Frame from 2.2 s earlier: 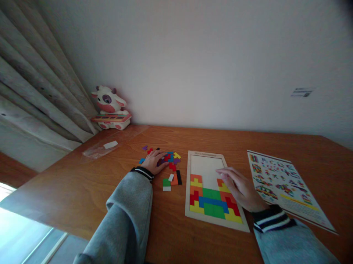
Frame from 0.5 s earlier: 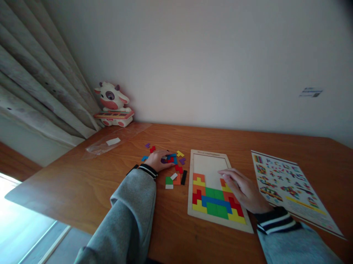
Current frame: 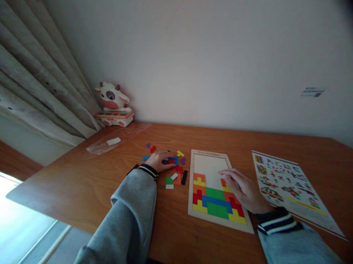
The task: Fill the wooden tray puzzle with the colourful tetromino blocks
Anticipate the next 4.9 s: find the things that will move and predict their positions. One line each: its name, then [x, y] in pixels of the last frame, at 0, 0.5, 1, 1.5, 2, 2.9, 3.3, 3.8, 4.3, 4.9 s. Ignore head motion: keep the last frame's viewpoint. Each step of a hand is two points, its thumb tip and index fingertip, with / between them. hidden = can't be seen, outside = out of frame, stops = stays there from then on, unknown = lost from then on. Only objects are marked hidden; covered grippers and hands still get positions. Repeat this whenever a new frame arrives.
red tetromino block: [179, 169] [179, 169] [179, 169] [179, 169] [179, 169] [179, 169] [175, 165] [178, 161] [235, 164] [234, 166]
red tetromino block: [172, 161] [175, 163] [179, 164] [179, 164] [179, 164] hidden hidden [175, 165] [177, 160] [211, 180]
left hand: [174, 165]/[174, 158] [177, 163]/[177, 162] [179, 166]/[178, 157] [140, 138]/[145, 142] [172, 168]/[177, 165] [180, 170]/[178, 164] [180, 170]/[178, 162] [180, 171]/[175, 163] [186, 163]/[181, 162] [217, 185]/[211, 174]
right hand: [226, 179]/[219, 173] [225, 179]/[218, 174] [225, 179]/[218, 174] [224, 180]/[218, 174] [224, 180]/[218, 175] [187, 168]/[187, 169] [184, 167]/[184, 164] [185, 165]/[184, 161] [228, 168]/[231, 163] [221, 173]/[219, 169]

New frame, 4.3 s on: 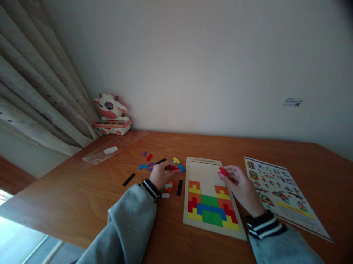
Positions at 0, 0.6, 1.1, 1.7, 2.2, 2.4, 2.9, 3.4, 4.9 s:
red tetromino block: [223, 171] [215, 175] [213, 177] [213, 182] [213, 181] [213, 182] [218, 175] [220, 173] [216, 179]
red tetromino block: [173, 168] [206, 187] [207, 185] [205, 182] [205, 183] [204, 182] [200, 175] [201, 178] [210, 187]
left hand: [182, 171]/[177, 170] [211, 192]/[207, 182] [212, 190]/[207, 184] [210, 185]/[207, 186] [208, 185]/[206, 186] [209, 184]/[207, 184] [202, 176]/[203, 180] [204, 177]/[199, 171] [214, 196]/[207, 182]
right hand: [222, 175]/[224, 170] [215, 180]/[213, 176] [213, 181]/[213, 179] [213, 182]/[210, 178] [211, 184]/[209, 180] [211, 185]/[209, 181] [217, 177]/[216, 174] [220, 175]/[220, 169] [214, 181]/[215, 177]

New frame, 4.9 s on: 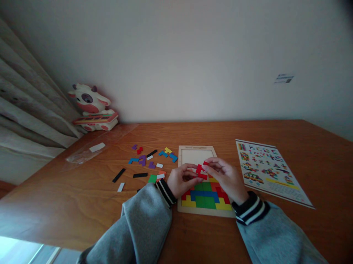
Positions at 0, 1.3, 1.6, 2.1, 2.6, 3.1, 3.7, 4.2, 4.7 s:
red tetromino block: [205, 165] [201, 167] [201, 168] [201, 169] [199, 171] stops
left hand: [204, 182]/[198, 169] [201, 176]/[199, 170] [190, 168]/[192, 165] [193, 173]/[195, 168] [191, 179]/[202, 172] [190, 180]/[201, 174] [190, 181]/[198, 175] [189, 176]/[194, 169] [158, 168]/[159, 168]
right hand: [204, 168]/[205, 163] [201, 171]/[198, 162] [203, 172]/[198, 163] [202, 171]/[200, 165] [201, 176]/[200, 169] [202, 171]/[204, 168] [207, 166]/[205, 167] stops

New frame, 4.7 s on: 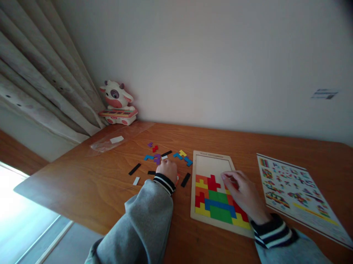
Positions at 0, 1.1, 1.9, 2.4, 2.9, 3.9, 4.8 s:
purple tetromino block: hidden hidden [203, 172] [222, 180] [222, 185] [221, 187] [221, 188]
left hand: [172, 168]/[173, 169] [177, 165]/[177, 163] [202, 174]/[200, 172] [213, 191]/[214, 184] [213, 198]/[215, 191] [213, 198]/[214, 192] [177, 158]/[179, 152]
right hand: [224, 177]/[222, 177] [223, 177]/[222, 177] [218, 182]/[216, 175] [224, 178]/[222, 175] [221, 183]/[218, 182] [222, 189]/[222, 183] [222, 183]/[221, 184]

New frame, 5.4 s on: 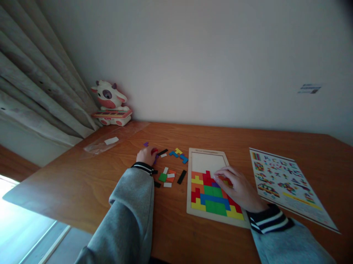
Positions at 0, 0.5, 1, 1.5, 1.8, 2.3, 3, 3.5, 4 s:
red zigzag block: [154, 150] [157, 152] [167, 152] [205, 177] [213, 170] [216, 173] [217, 175] stops
left hand: [156, 151]/[156, 150] [158, 154]/[159, 148] [171, 152]/[170, 151] [203, 184]/[204, 179] [206, 186]/[208, 171] [209, 197]/[211, 185] [209, 196]/[210, 186] [208, 196]/[210, 186] [208, 194]/[210, 189]
right hand: [216, 178]/[215, 177] [217, 177]/[215, 175] [231, 167]/[229, 165] [211, 183]/[208, 181] [220, 171]/[217, 169] [220, 170]/[214, 169] [215, 173]/[213, 172] [215, 174]/[213, 172] [214, 176]/[213, 174]

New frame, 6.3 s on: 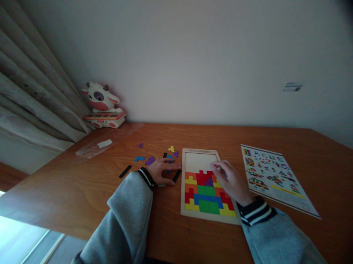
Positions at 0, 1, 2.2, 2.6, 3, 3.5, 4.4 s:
black bar block: [176, 175] [177, 164] [178, 162] [193, 166] [194, 167] stops
left hand: [174, 185]/[181, 167] [173, 167]/[176, 162] [175, 164]/[181, 161] [188, 168]/[194, 167] [195, 177]/[199, 171] [195, 178]/[199, 175] [196, 182]/[199, 175]
right hand: [214, 168]/[211, 167] [223, 162]/[220, 160] [220, 164]/[216, 163] [218, 164]/[216, 162] [218, 164]/[216, 162] [216, 166]/[214, 164] [214, 168]/[212, 168]

